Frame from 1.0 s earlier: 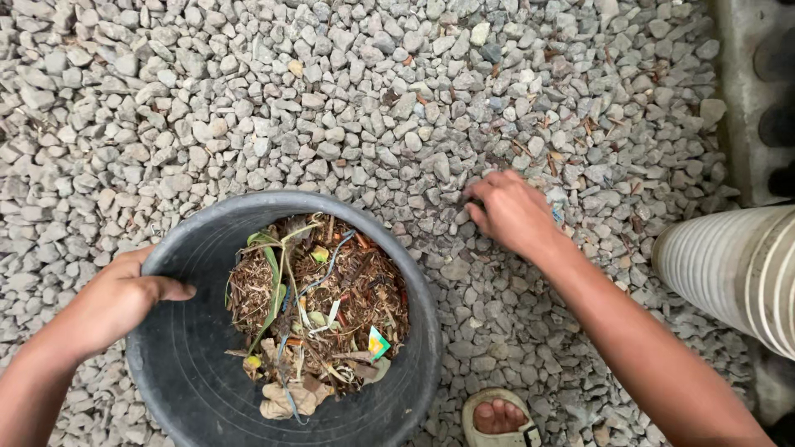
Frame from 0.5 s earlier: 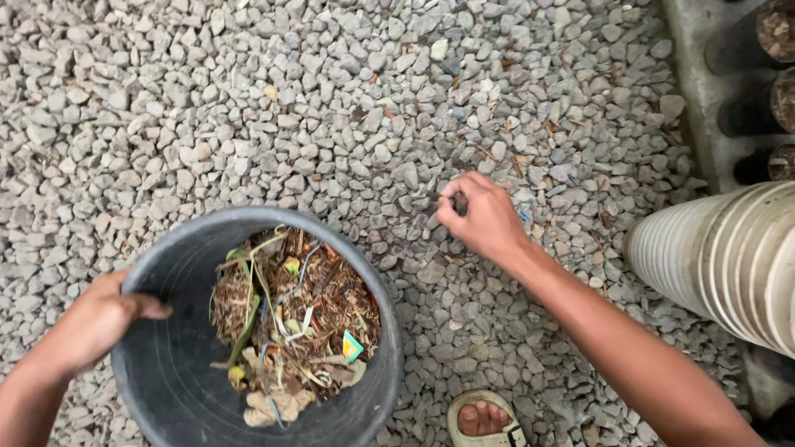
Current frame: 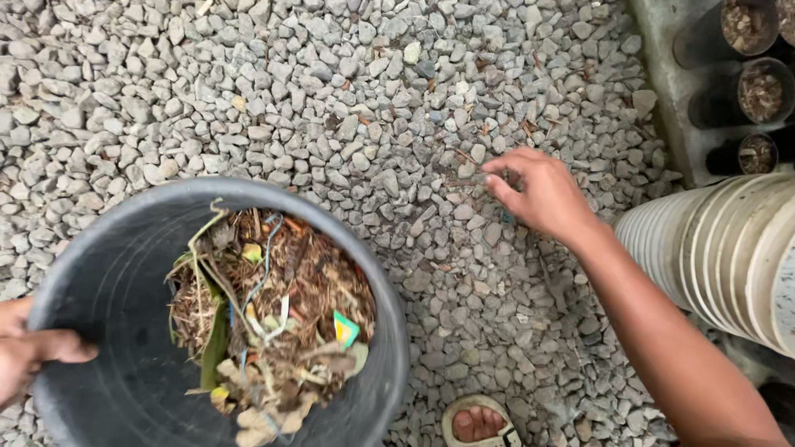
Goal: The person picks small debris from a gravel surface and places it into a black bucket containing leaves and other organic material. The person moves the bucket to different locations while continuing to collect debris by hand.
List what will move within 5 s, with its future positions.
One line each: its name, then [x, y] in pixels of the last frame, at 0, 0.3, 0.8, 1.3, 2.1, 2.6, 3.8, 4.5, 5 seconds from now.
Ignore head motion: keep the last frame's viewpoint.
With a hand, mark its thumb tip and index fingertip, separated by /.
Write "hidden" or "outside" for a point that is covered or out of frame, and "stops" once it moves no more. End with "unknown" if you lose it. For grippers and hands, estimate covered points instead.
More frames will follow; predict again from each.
black bucket with leaves and debris: [219, 325] [215, 332] [225, 324] [234, 317] [231, 327] [226, 329] [205, 317] [201, 310] [213, 314]
left hand: [99, 349]/[110, 320] [97, 341]/[103, 325] [107, 324]/[109, 312] [120, 323]/[123, 309] [111, 335]/[119, 322] [110, 338]/[116, 327] [101, 331]/[112, 313] [93, 329]/[103, 313] [102, 339]/[111, 321]
right hand: [482, 183]/[480, 169] [482, 196]/[486, 192] [457, 191]/[458, 184] [422, 201]/[419, 198] [450, 166]/[459, 161] [439, 159]/[442, 156] [569, 215]/[575, 209] [457, 231]/[442, 195] [502, 215]/[508, 206]

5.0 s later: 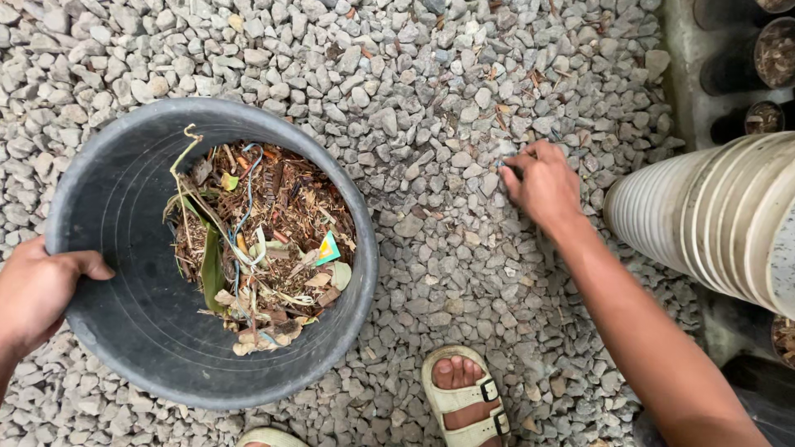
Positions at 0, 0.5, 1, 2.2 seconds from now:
black bucket with leaves and debris: [211, 253] [218, 256] [216, 254] [233, 253]
right hand: [505, 174]/[512, 165] [503, 161]/[509, 156] [482, 123]/[478, 109] [501, 105]/[502, 107]

